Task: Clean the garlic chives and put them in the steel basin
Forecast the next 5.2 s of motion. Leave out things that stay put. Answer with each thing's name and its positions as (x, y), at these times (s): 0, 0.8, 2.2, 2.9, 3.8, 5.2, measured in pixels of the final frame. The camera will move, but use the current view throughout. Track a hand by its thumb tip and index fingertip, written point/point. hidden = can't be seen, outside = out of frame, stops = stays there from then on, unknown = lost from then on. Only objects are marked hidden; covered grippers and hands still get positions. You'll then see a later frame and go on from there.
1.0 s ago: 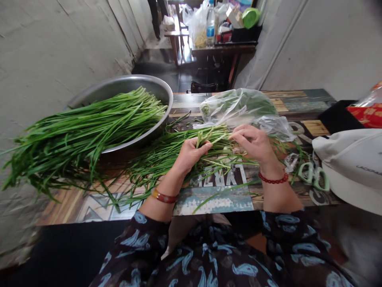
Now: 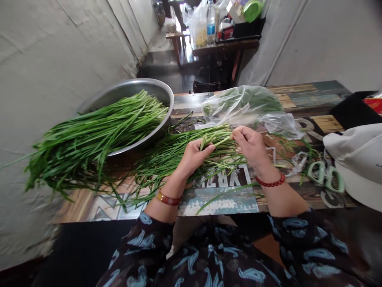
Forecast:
right hand: (233, 131)/(232, 140) (227, 136)/(225, 143) (225, 138)/(225, 140) (223, 140)/(222, 138) (225, 142)/(222, 145) (229, 140)/(228, 142)

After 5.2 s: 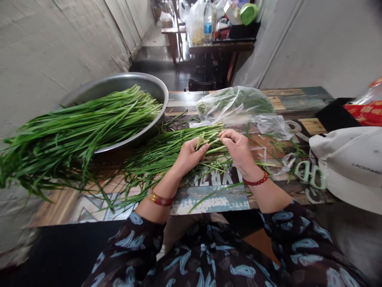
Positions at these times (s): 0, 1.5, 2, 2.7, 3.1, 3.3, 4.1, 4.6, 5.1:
small bunch of garlic chives: (201, 142) (191, 140) (178, 131) (193, 140) (193, 138) (192, 140) (149, 126) (182, 132) (189, 136)
left hand: (210, 145)/(205, 152) (199, 144)/(192, 150) (189, 133)/(185, 141) (202, 145)/(192, 152) (199, 142)/(192, 149) (201, 145)/(190, 152) (159, 123)/(163, 129) (188, 132)/(187, 140) (197, 139)/(197, 143)
right hand: (223, 140)/(221, 142) (238, 131)/(234, 134) (226, 148)/(228, 152) (225, 142)/(224, 148) (222, 152)/(225, 158) (233, 136)/(231, 141) (225, 162)/(221, 159) (215, 163)/(213, 168) (223, 148)/(221, 150)

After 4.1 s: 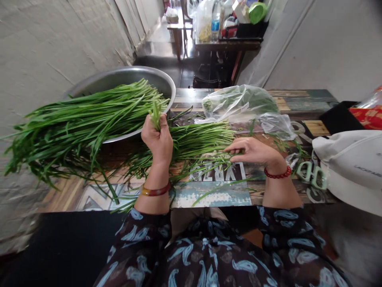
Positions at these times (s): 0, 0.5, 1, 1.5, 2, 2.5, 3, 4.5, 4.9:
small bunch of garlic chives: (156, 118) (188, 126) (195, 130) (194, 131) (200, 136) (207, 140) (194, 130) (205, 140) (202, 138)
left hand: (167, 116)/(169, 122) (194, 127)/(192, 135) (202, 134)/(202, 138) (202, 132)/(201, 137) (214, 140)/(211, 145) (216, 146)/(208, 152) (206, 134)/(201, 136) (217, 145)/(208, 155) (217, 146)/(209, 149)
right hand: (229, 158)/(224, 155) (220, 158)/(217, 163) (227, 145)/(225, 147) (226, 143)/(225, 145) (224, 138)/(222, 140) (227, 131)/(226, 137) (224, 147)/(224, 150) (219, 138)/(220, 139) (234, 126)/(230, 132)

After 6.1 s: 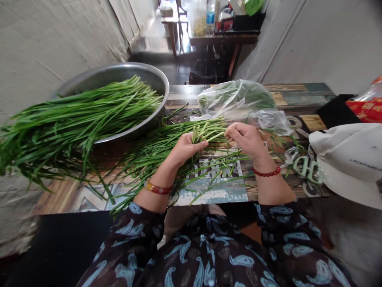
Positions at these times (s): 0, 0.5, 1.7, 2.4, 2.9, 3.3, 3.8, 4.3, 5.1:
small bunch of garlic chives: (197, 136) (202, 140) (186, 129) (193, 132) (183, 127) (182, 127) (180, 126) (192, 131) (196, 133)
left hand: (211, 143)/(204, 146) (215, 148)/(208, 149) (201, 129)/(199, 132) (204, 137)/(202, 138) (192, 127)/(194, 133) (192, 126)/(192, 131) (190, 124)/(190, 129) (203, 135)/(199, 141) (205, 138)/(201, 145)
right hand: (226, 130)/(227, 138) (213, 137)/(216, 141) (228, 128)/(228, 128) (227, 126)/(223, 128) (217, 134)/(216, 135) (212, 137)/(212, 136) (210, 137)/(211, 138) (214, 134)/(214, 136) (223, 127)/(221, 131)

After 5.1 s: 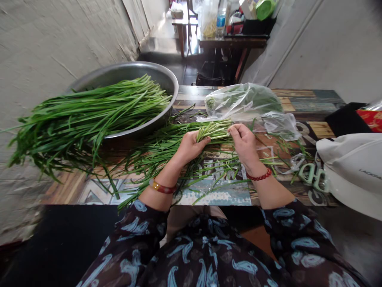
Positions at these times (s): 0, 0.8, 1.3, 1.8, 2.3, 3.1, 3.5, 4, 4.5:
small bunch of garlic chives: (202, 133) (204, 136) (201, 132) (202, 133) (203, 134) (201, 133) (208, 138) (198, 130) (190, 127)
left hand: (211, 139)/(206, 145) (214, 141)/(212, 144) (209, 137)/(201, 144) (210, 139)/(204, 145) (211, 140)/(209, 144) (210, 138)/(204, 144) (212, 141)/(207, 148) (204, 131)/(202, 138) (201, 125)/(196, 136)
right hand: (230, 128)/(227, 132) (215, 142)/(216, 144) (243, 124)/(240, 128) (236, 126)/(232, 126) (214, 144)/(216, 139) (240, 124)/(234, 130) (224, 136)/(223, 139) (230, 134)/(229, 130) (229, 137)/(226, 139)

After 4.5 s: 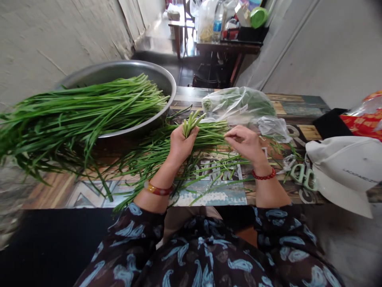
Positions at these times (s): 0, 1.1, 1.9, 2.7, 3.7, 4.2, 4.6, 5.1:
small bunch of garlic chives: (189, 128) (193, 129) (194, 130) (202, 136) (188, 128) (181, 126) (177, 128) (193, 130)
left hand: (200, 127)/(194, 137) (201, 131)/(196, 140) (202, 131)/(196, 141) (214, 142)/(212, 143) (204, 130)/(203, 131) (199, 126)/(197, 127) (196, 125)/(194, 127) (201, 132)/(198, 139)
right hand: (226, 138)/(223, 140) (224, 143)/(224, 142) (226, 138)/(225, 140) (226, 136)/(223, 136) (209, 153)/(202, 140) (215, 147)/(210, 150) (228, 137)/(219, 136) (224, 148)/(224, 149)

